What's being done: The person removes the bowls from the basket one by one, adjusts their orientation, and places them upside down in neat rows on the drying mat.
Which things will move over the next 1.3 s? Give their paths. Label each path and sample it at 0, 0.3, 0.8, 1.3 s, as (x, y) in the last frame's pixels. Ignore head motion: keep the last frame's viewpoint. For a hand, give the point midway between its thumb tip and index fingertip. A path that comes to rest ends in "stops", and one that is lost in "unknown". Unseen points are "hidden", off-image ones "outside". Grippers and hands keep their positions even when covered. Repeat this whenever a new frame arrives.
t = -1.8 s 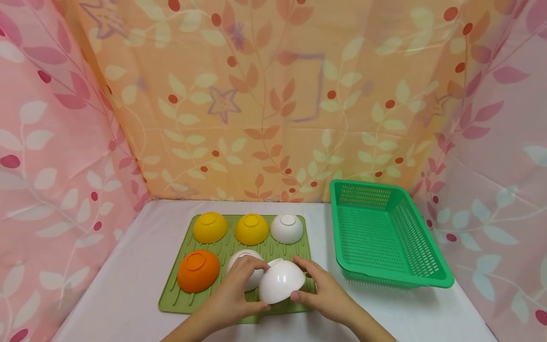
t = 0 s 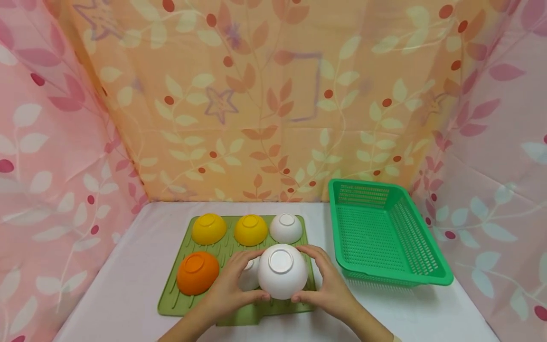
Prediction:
white bowl: (282, 271) (288, 259) (289, 257) (288, 264)
left hand: (268, 276) (274, 263) (276, 260) (276, 269)
right hand: (293, 273) (298, 263) (297, 261) (297, 267)

